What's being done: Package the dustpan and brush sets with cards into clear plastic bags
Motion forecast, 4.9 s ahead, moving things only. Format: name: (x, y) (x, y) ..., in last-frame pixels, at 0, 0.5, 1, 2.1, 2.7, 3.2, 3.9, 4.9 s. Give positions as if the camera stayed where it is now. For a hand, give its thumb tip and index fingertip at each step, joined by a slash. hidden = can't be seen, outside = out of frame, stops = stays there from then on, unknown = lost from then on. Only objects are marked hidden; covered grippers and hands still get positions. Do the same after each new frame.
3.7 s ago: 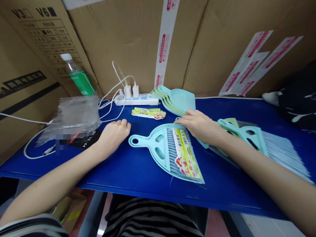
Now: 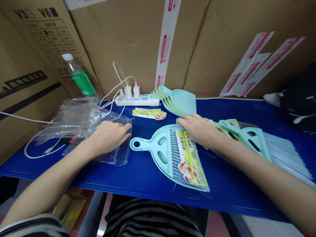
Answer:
mint dustpan and brush set with card: (172, 153) (172, 152) (169, 151) (168, 148) (169, 142) (167, 144) (167, 147) (164, 147)
clear plastic bag: (105, 136) (111, 136) (113, 136) (113, 135) (119, 136) (122, 136) (127, 137) (132, 138)
left hand: (127, 134)/(125, 130) (129, 142)/(136, 134) (133, 146)/(134, 128) (126, 135)/(133, 124) (129, 136)/(132, 133) (140, 151)/(130, 144) (142, 153)/(133, 140) (138, 139)/(144, 137)

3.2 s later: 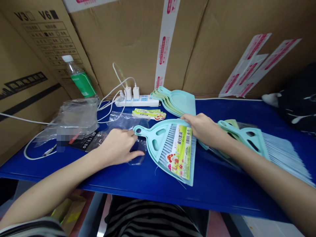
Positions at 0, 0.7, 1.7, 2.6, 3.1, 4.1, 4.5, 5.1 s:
mint dustpan and brush set with card: (167, 144) (167, 148) (164, 148) (162, 149) (161, 148) (157, 147) (152, 141) (152, 141)
clear plastic bag: (122, 137) (127, 137) (132, 139) (134, 143) (142, 148) (144, 149) (143, 145) (146, 145)
left hand: (140, 152)/(130, 145) (142, 154)/(133, 141) (138, 139)/(144, 138) (111, 130)/(119, 124) (124, 130)/(129, 121) (125, 129)/(128, 124) (119, 126)/(125, 122) (117, 127)/(124, 125)
right hand: (184, 125)/(178, 127) (181, 126)/(178, 130) (181, 127)/(177, 129) (180, 127)/(176, 131) (180, 123)/(175, 130) (174, 123)/(166, 126) (171, 128)/(165, 120) (172, 127)/(172, 118)

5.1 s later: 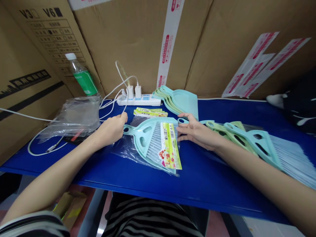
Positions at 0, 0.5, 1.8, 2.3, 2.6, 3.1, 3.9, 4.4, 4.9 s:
mint dustpan and brush set with card: (154, 140) (154, 140) (145, 140) (146, 141) (146, 141) (151, 142) (160, 136) stops
clear plastic bag: (147, 144) (150, 144) (151, 147) (151, 149) (152, 150) (156, 151) (164, 145) (160, 143) (160, 143)
left hand: (119, 125)/(125, 123) (119, 127)/(126, 125) (114, 121)/(119, 120) (120, 118)/(121, 120) (138, 128)/(135, 130) (147, 171)/(148, 171) (137, 146)/(136, 156) (133, 139)/(133, 147) (145, 141)/(145, 143)
right hand: (173, 127)/(174, 117) (167, 136)/(163, 127) (173, 140)/(171, 133) (179, 132)/(176, 133) (177, 129)/(170, 127) (183, 131)/(173, 129) (194, 140)/(194, 141) (176, 152)/(184, 150) (175, 150)/(180, 156)

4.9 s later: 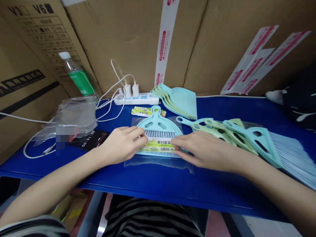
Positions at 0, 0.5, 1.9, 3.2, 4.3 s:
left hand: (142, 141)/(142, 143) (152, 152)/(153, 149) (148, 149)/(152, 147) (141, 147)/(144, 142) (139, 147)/(142, 149)
right hand: (174, 150)/(179, 155) (173, 147)/(177, 154) (168, 146)/(172, 153) (165, 148)/(159, 147) (167, 148)/(166, 152)

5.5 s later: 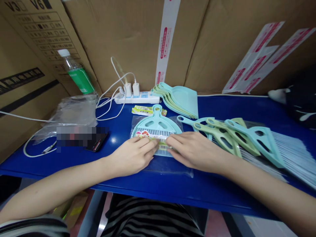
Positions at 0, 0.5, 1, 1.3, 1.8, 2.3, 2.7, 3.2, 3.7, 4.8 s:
left hand: (153, 154)/(156, 147) (146, 148)/(145, 151) (140, 148)/(142, 152) (143, 149)/(143, 152) (138, 149)/(144, 150) (138, 153)/(141, 151) (134, 155)/(137, 154) (129, 154)/(132, 157) (129, 157)/(131, 161) (152, 172)/(154, 162)
right hand: (169, 145)/(169, 149) (169, 150)/(174, 157) (176, 158)/(176, 163) (177, 157)/(177, 163) (186, 157)/(183, 161) (188, 156)/(185, 161) (191, 157)/(188, 162) (189, 157)/(191, 164) (174, 151)/(179, 154) (176, 152)/(174, 155)

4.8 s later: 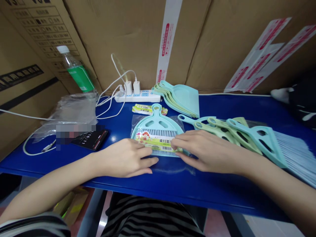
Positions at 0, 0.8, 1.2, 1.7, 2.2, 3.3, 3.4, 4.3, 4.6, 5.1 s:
clear plastic bag: (159, 142) (159, 142) (159, 142) (159, 142) (159, 142) (158, 136) stops
left hand: (153, 171)/(154, 161) (157, 173)/(159, 152) (146, 173)/(145, 167) (135, 169)/(140, 168) (125, 164)/(146, 166) (143, 146)/(142, 147) (143, 145)/(141, 146) (135, 140)/(144, 139) (131, 139)/(143, 139) (131, 139)/(143, 138)
right hand: (177, 151)/(175, 154) (179, 153)/(181, 161) (179, 156)/(182, 163) (171, 155)/(164, 150) (171, 154)/(156, 150) (174, 146)/(176, 153) (174, 145)/(176, 151) (176, 142)/(173, 145) (179, 142)/(173, 143) (180, 141)/(173, 141)

